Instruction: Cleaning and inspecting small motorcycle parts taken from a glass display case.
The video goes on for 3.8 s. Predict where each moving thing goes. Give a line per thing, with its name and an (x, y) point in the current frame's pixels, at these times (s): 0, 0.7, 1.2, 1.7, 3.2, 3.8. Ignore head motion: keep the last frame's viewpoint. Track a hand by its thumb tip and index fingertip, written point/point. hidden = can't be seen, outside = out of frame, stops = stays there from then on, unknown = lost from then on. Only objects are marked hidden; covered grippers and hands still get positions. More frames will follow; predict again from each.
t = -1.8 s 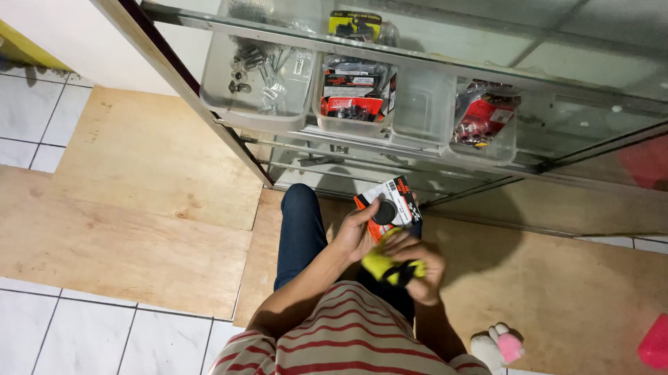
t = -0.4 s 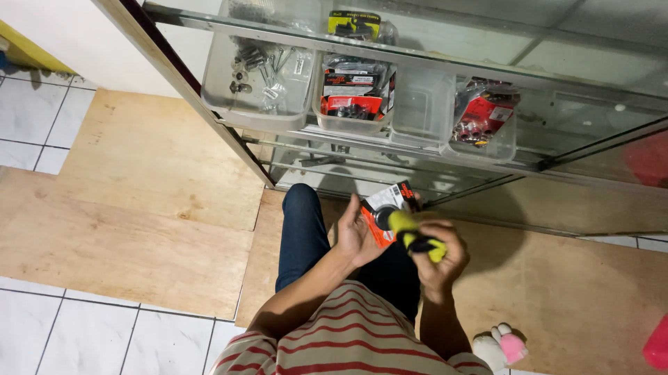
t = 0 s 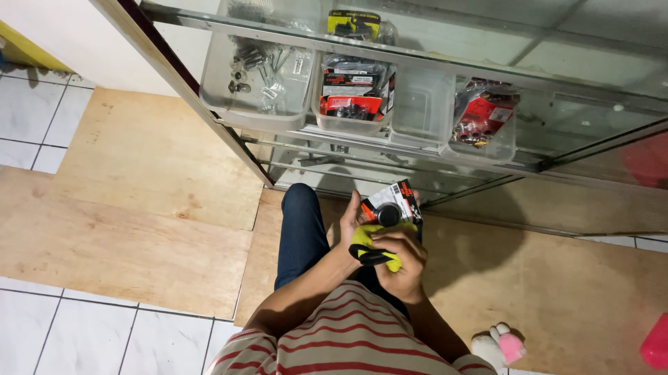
yellow and black cleaning cloth: (376, 248) (380, 241) (400, 222) (422, 226) (409, 242) (400, 246)
left hand: (354, 190)/(405, 195) (353, 181)/(400, 182) (359, 190)/(410, 190) (355, 193)/(400, 193) (350, 186)/(399, 182) (345, 183)/(395, 179)
right hand: (373, 245)/(377, 240) (378, 242)/(381, 233) (399, 226)/(398, 218) (421, 223)/(429, 215) (416, 251)/(419, 229) (405, 248)/(408, 232)

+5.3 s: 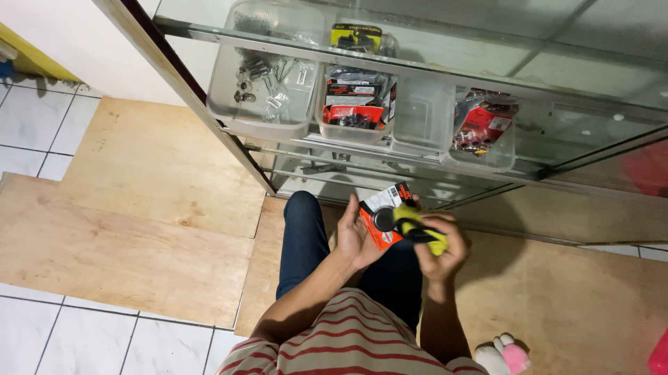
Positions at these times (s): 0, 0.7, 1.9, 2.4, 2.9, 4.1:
red and white carded pack with round black cap: (387, 215) (385, 215) (380, 210) (373, 206) (375, 214) hidden
yellow and black cleaning cloth: (420, 231) (410, 228) (383, 248) (376, 241) (413, 222) (385, 227)
left hand: (351, 192)/(405, 192) (350, 193)/(400, 191) (349, 193)/(392, 192) (341, 193)/(386, 190) (342, 195)/(389, 192) (362, 207)/(396, 199)
right hand: (419, 231)/(426, 219) (410, 236)/(417, 221) (387, 258)/(384, 238) (378, 251)/(380, 234) (411, 230)/(422, 213) (390, 240)/(391, 219)

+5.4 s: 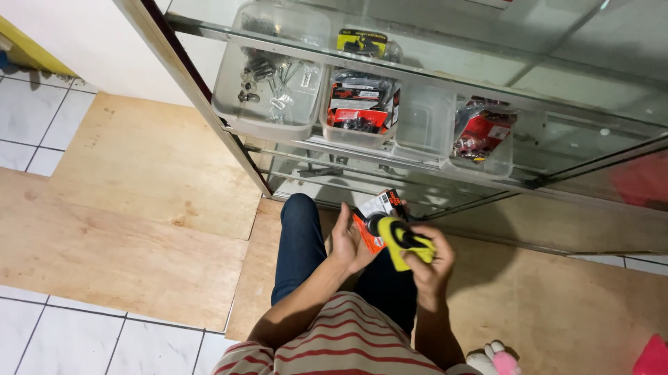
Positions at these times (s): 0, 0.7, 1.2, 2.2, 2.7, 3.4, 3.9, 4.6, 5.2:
red and white carded pack with round black cap: (379, 218) (380, 214) (382, 225) (393, 222) (389, 238) (385, 234) (384, 240) (378, 232) (363, 217)
yellow and black cleaning cloth: (404, 242) (393, 246) (430, 225) (376, 253) (419, 230) (418, 224) (408, 227) (398, 220) (400, 221)
left hand: (341, 200)/(389, 193) (375, 215)/(399, 210) (372, 218)/(390, 214) (384, 253)/(384, 253) (385, 255)/(395, 233) (379, 254)/(390, 235) (376, 256)/(385, 237) (375, 248)/(384, 227) (362, 233)/(367, 212)
right hand: (406, 252)/(414, 230) (398, 254)/(397, 234) (434, 232)/(443, 215) (384, 256)/(379, 253) (429, 228)/(429, 225) (423, 233)/(420, 224) (419, 233)/(409, 226) (409, 225)/(401, 215) (402, 221)/(404, 211)

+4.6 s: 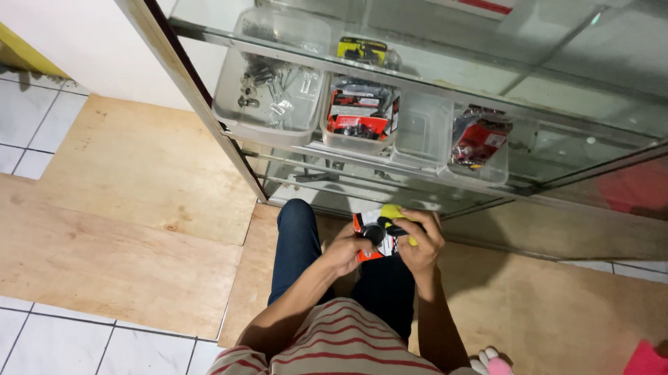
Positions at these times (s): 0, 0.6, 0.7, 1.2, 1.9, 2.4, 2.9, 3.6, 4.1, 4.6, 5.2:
red and white carded pack with round black cap: (376, 234) (361, 219) (358, 217) (419, 194) (467, 160) stops
yellow and black cleaning cloth: (396, 222) (397, 223) (396, 231) (369, 247) (370, 252) (383, 232) (375, 233) (370, 228) (372, 230) (373, 234) (373, 227)
left hand: (373, 250)/(382, 229) (360, 236)/(365, 214) (357, 234)/(362, 208) (437, 201)/(439, 188) (446, 159)/(457, 130) (386, 211)/(382, 193) (291, 188)/(286, 173) (281, 41)/(279, 29) (266, 47)/(264, 47) unknown
right hand: (407, 228)/(399, 217) (400, 224)/(402, 214) (397, 232)/(399, 219) (368, 252)/(369, 241) (366, 256)/(371, 245) (388, 237)/(382, 227) (379, 238)/(369, 224) (376, 232)/(374, 221) (377, 234)/(376, 220) (378, 236)/(377, 220) (371, 233)/(378, 219)

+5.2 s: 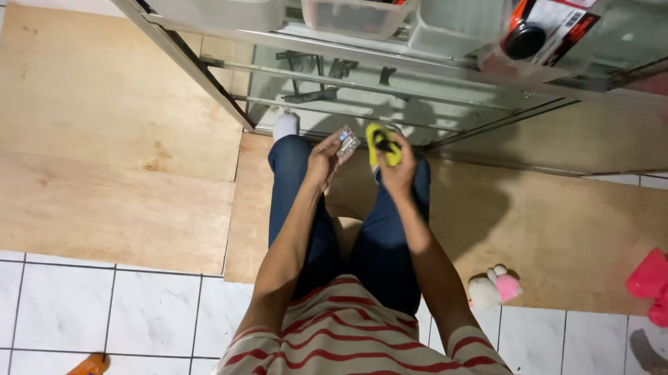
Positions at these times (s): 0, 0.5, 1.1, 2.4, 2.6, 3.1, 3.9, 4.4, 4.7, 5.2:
yellow and black cleaning cloth: (383, 145) (376, 137) (367, 144) (370, 143) (362, 149) (374, 142) (366, 141) (354, 145) (369, 143) (377, 138)
right hand: (380, 153)/(389, 135) (376, 147)/(379, 130) (371, 152)/(372, 138) (374, 153)/(372, 139) (372, 152)/(369, 140) (380, 146)/(382, 133) (372, 151)/(370, 135) (365, 153)/(360, 139) (374, 147)/(377, 134) (384, 149)/(384, 129)

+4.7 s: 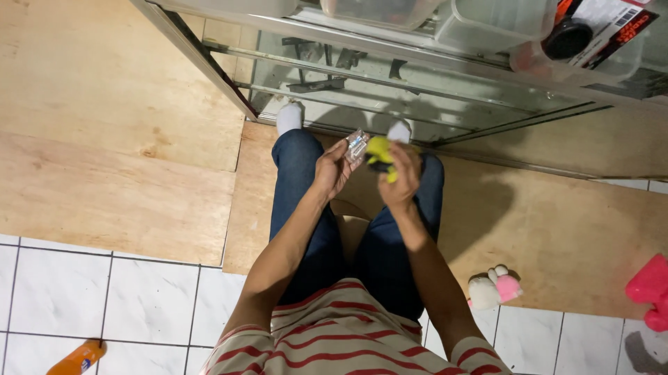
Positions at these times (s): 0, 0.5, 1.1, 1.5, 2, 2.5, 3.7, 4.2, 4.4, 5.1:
yellow and black cleaning cloth: (382, 156) (390, 150) (375, 155) (391, 147) (391, 150) (389, 165) (393, 158) (409, 155) (425, 172) (405, 194)
small clear bag of silver metal parts: (357, 145) (358, 146) (355, 144) (358, 148) (361, 153) (363, 139) (370, 144) (369, 112) (382, 147) (392, 147)
left hand: (344, 141)/(361, 134) (346, 142)/(362, 133) (342, 139)/(359, 130) (343, 143)/(358, 134) (346, 143)/(362, 137) (344, 136)/(362, 122) (355, 140)/(373, 129) (346, 122)/(367, 98) (361, 148)/(382, 128) (367, 156)/(393, 133)
right hand: (387, 160)/(391, 148) (396, 162)/(398, 142) (387, 164)/(387, 148) (394, 157)/(395, 140) (395, 158)/(397, 144) (389, 167)/(397, 160) (398, 161)/(403, 149) (416, 160)/(420, 147) (426, 174)/(432, 160) (394, 204)/(422, 172)

